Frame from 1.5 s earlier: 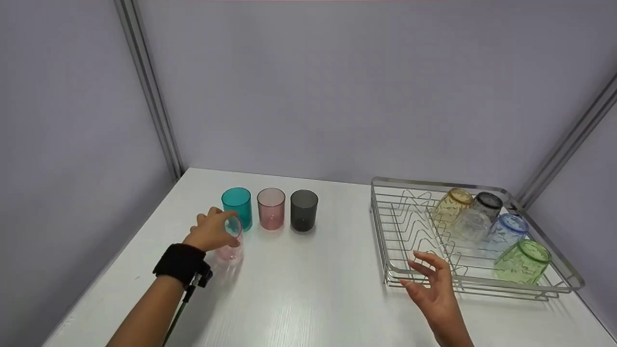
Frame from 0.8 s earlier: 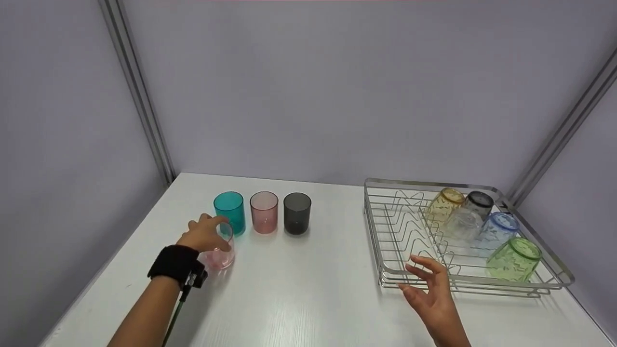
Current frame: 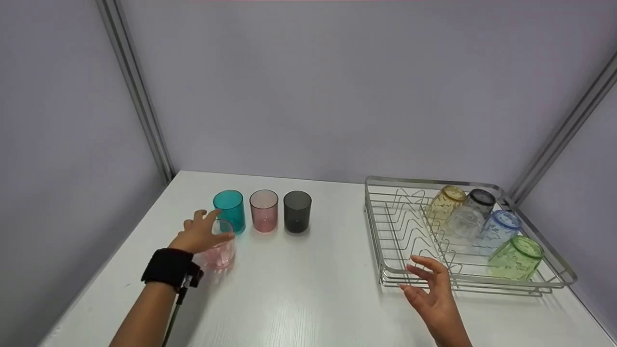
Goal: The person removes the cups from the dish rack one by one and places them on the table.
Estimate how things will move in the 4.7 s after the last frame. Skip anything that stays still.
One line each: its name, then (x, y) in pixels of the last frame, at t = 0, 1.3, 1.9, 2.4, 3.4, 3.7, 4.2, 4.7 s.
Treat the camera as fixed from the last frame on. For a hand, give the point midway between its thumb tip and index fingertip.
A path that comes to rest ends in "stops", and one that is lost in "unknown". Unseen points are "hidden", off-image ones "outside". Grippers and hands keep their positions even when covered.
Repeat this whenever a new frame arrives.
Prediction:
clear faceted cup: (464, 224) (464, 224) (464, 224) (458, 221) (456, 216) (462, 209) (461, 208) (428, 229)
left hand: (225, 224) (290, 277) (286, 282) (285, 280) (281, 281) (286, 278) (296, 274) (302, 272)
right hand: (410, 271) (411, 261) (456, 194) (451, 210) (457, 212) (462, 203) (464, 202) (444, 232)

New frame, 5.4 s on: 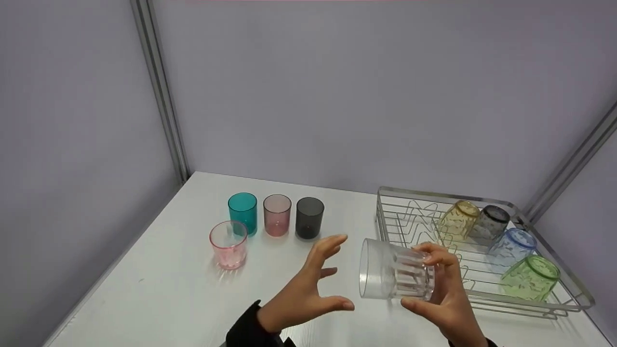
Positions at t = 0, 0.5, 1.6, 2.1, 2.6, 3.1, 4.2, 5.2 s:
clear faceted cup: hidden (379, 282) (307, 247) (283, 248) (278, 248) stops

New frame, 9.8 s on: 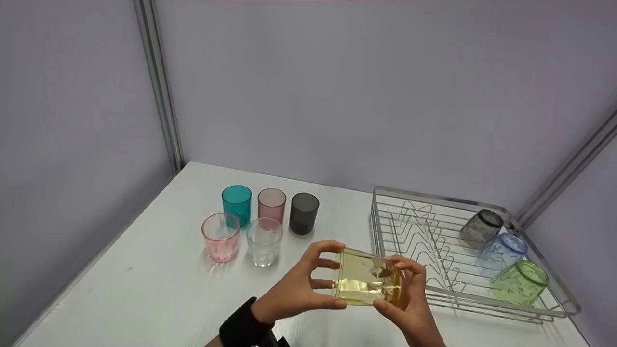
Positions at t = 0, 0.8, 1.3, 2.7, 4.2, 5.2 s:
yellow translucent cup: (368, 280) (315, 240) (308, 244) stops
left hand: (343, 272) (317, 241) (312, 242) (313, 247) (313, 275) (299, 280)
right hand: (383, 282) (415, 269) (415, 271) (415, 277) (427, 267) (524, 251)

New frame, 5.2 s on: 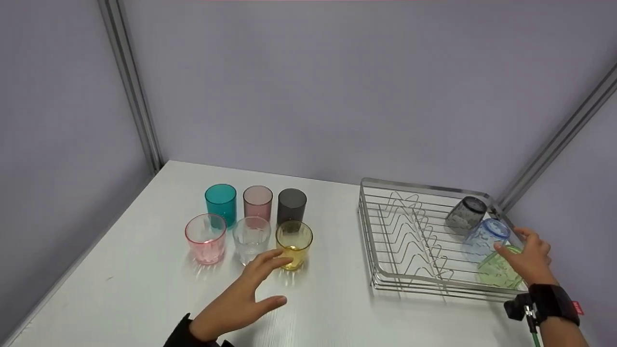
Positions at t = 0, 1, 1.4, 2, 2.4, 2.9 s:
green translucent cup: (502, 267) (504, 270) (505, 267) (491, 237) (450, 239) (419, 249)
left hand: (289, 279) (288, 282) (292, 281) (301, 273) (308, 267) (317, 262)
right hand: (508, 236) (501, 253) (502, 249) (488, 224) (449, 234) (427, 249)

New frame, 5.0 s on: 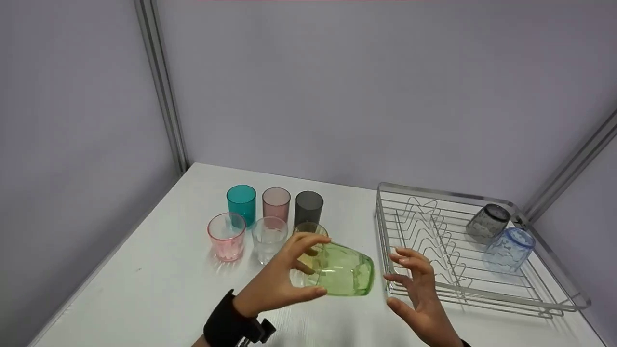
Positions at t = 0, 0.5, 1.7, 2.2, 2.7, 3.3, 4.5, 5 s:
green translucent cup: (339, 270) (286, 266) (218, 279) (218, 278) (217, 278) (214, 272) stops
left hand: (327, 265) (288, 266) (227, 273) (229, 272) (229, 264) (276, 269) (284, 276) (283, 278)
right hand: (392, 279) (406, 276) (411, 275) (408, 278) (410, 280) (410, 282) (513, 206) (506, 223)

